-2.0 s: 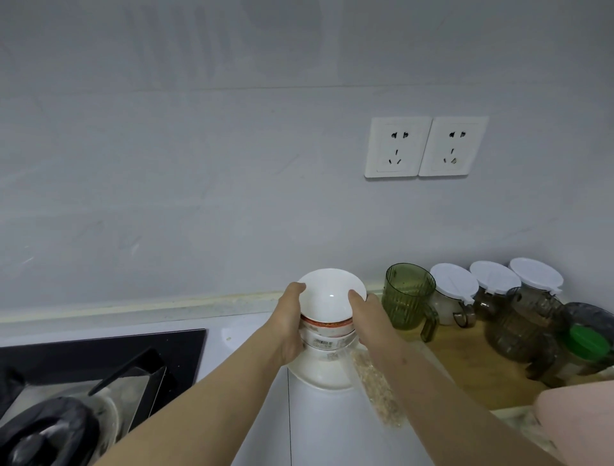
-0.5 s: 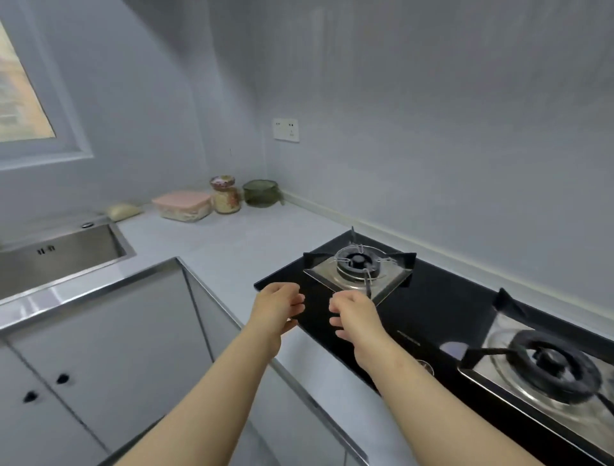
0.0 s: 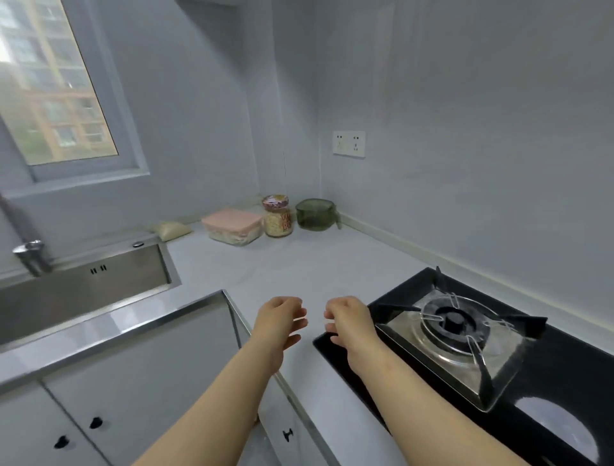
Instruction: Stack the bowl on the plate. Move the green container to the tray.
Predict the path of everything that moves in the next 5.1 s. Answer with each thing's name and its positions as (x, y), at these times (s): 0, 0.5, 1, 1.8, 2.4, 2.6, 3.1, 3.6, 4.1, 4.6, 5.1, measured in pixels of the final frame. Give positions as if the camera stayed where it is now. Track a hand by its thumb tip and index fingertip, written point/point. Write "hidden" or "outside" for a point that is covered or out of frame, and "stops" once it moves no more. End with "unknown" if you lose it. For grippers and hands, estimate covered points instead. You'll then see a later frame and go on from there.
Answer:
green lidded container with handle: (316, 213) (316, 213) (316, 213) (317, 210) (320, 220) (317, 228) (304, 240) (289, 245) (326, 261) outside hidden
left hand: (298, 303)/(302, 302) (260, 228)/(262, 229) (245, 208)/(249, 206) (315, 200)/(313, 194) (318, 213)/(321, 208) (313, 222)/(319, 216) (302, 234)/(307, 226) (284, 234)/(286, 234) (313, 241)/(323, 250) outside unknown
right hand: (330, 306)/(324, 303) (292, 236)/(288, 235) (272, 215)/(268, 213) (327, 206)/(328, 207) (329, 211)/(329, 218) (324, 221)/(320, 230) (303, 236)/(300, 246) (294, 240)/(284, 254) (349, 261)/(349, 273) outside unknown

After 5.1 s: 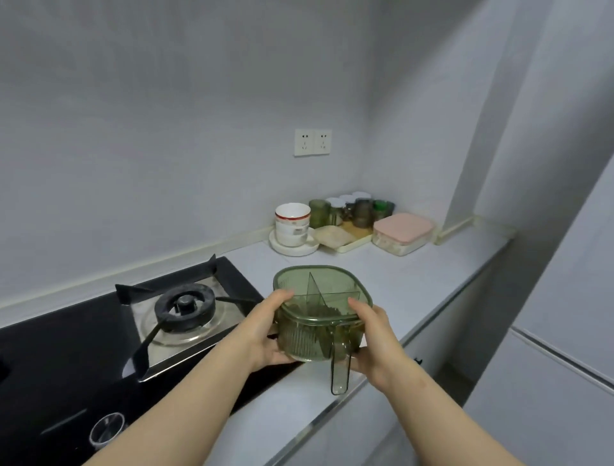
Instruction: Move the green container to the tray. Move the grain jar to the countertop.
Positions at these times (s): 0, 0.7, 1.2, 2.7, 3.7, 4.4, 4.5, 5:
green lidded container with handle: (320, 312) (370, 260) (370, 251) (381, 242) stops
left hand: (298, 295)/(300, 309) (364, 240)/(352, 252) (367, 240)/(357, 249) (353, 227)/(354, 227) unknown
right hand: (346, 299)/(349, 302) (391, 241)/(389, 252) (389, 235)/(385, 241) (374, 222)/(374, 225) unknown

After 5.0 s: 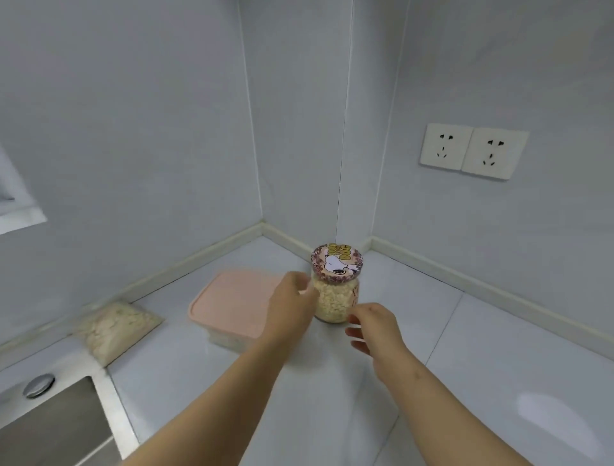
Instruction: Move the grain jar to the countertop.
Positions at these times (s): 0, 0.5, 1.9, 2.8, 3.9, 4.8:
glass oat jar with cartoon lid: (335, 283) (337, 288) (435, 288) hidden hidden hidden
left hand: (314, 289)/(314, 279) (363, 277)/(343, 236) (481, 347)/(427, 262) unknown
right hand: (352, 309)/(349, 312) (364, 288)/(363, 288) (492, 299)/(440, 287) unknown

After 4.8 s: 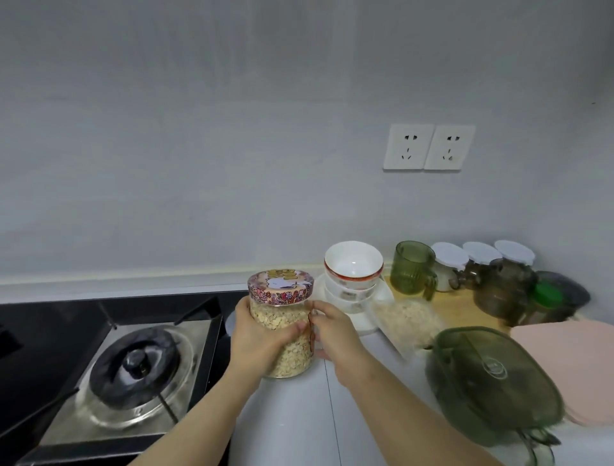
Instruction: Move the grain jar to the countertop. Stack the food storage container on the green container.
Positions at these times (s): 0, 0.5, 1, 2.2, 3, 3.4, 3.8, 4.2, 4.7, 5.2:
glass oat jar with cartoon lid: (282, 321) (283, 293) (286, 274) stops
left hand: (310, 326)/(264, 295) (303, 305)/(266, 273) (304, 286)/(278, 257) (334, 305)/(344, 314) (171, 382)/(181, 377) outside unknown
right hand: (312, 321)/(297, 303) (301, 302)/(287, 274) (299, 279)/(296, 256) (341, 325)/(336, 317) (215, 376)/(211, 372) outside unknown

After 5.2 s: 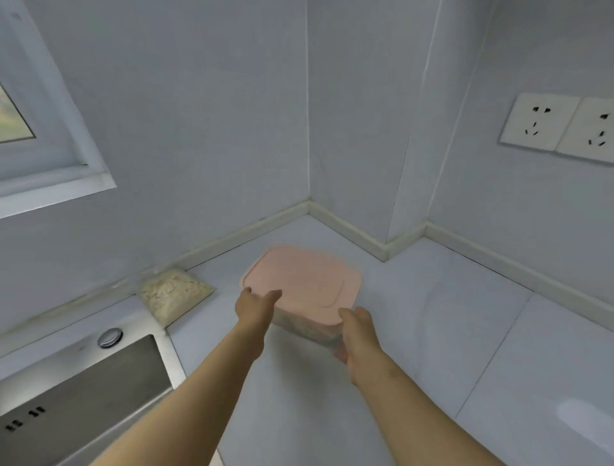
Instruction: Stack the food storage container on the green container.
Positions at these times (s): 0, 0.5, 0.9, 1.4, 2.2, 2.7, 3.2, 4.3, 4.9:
clear food box with pink lid: (302, 291) (306, 291) (348, 279) (613, 411) hidden hidden hidden hidden hidden
left hand: (276, 289)/(249, 288) (260, 275)/(256, 277) (305, 269)/(297, 272) (549, 366)/(504, 359) unknown
right hand: (339, 312)/(344, 305) (344, 302)/(347, 288) (400, 287)/(407, 275) outside unknown

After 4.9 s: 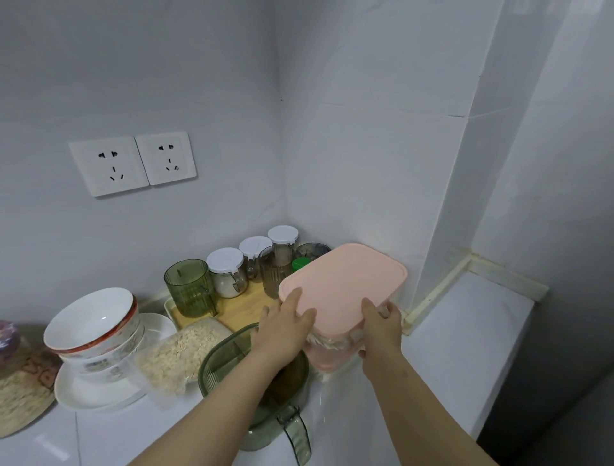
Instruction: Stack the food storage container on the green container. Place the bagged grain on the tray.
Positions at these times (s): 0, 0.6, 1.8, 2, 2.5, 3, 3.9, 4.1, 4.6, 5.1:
left hand: (310, 305)/(297, 283) (301, 308)/(296, 286) (301, 307)/(299, 284) (301, 310)/(297, 286) (258, 335)/(253, 311) outside unknown
right hand: (363, 299)/(378, 294) (345, 317)/(368, 305) (345, 317)/(366, 305) (341, 324)/(363, 306) (309, 337)/(337, 321) outside unknown

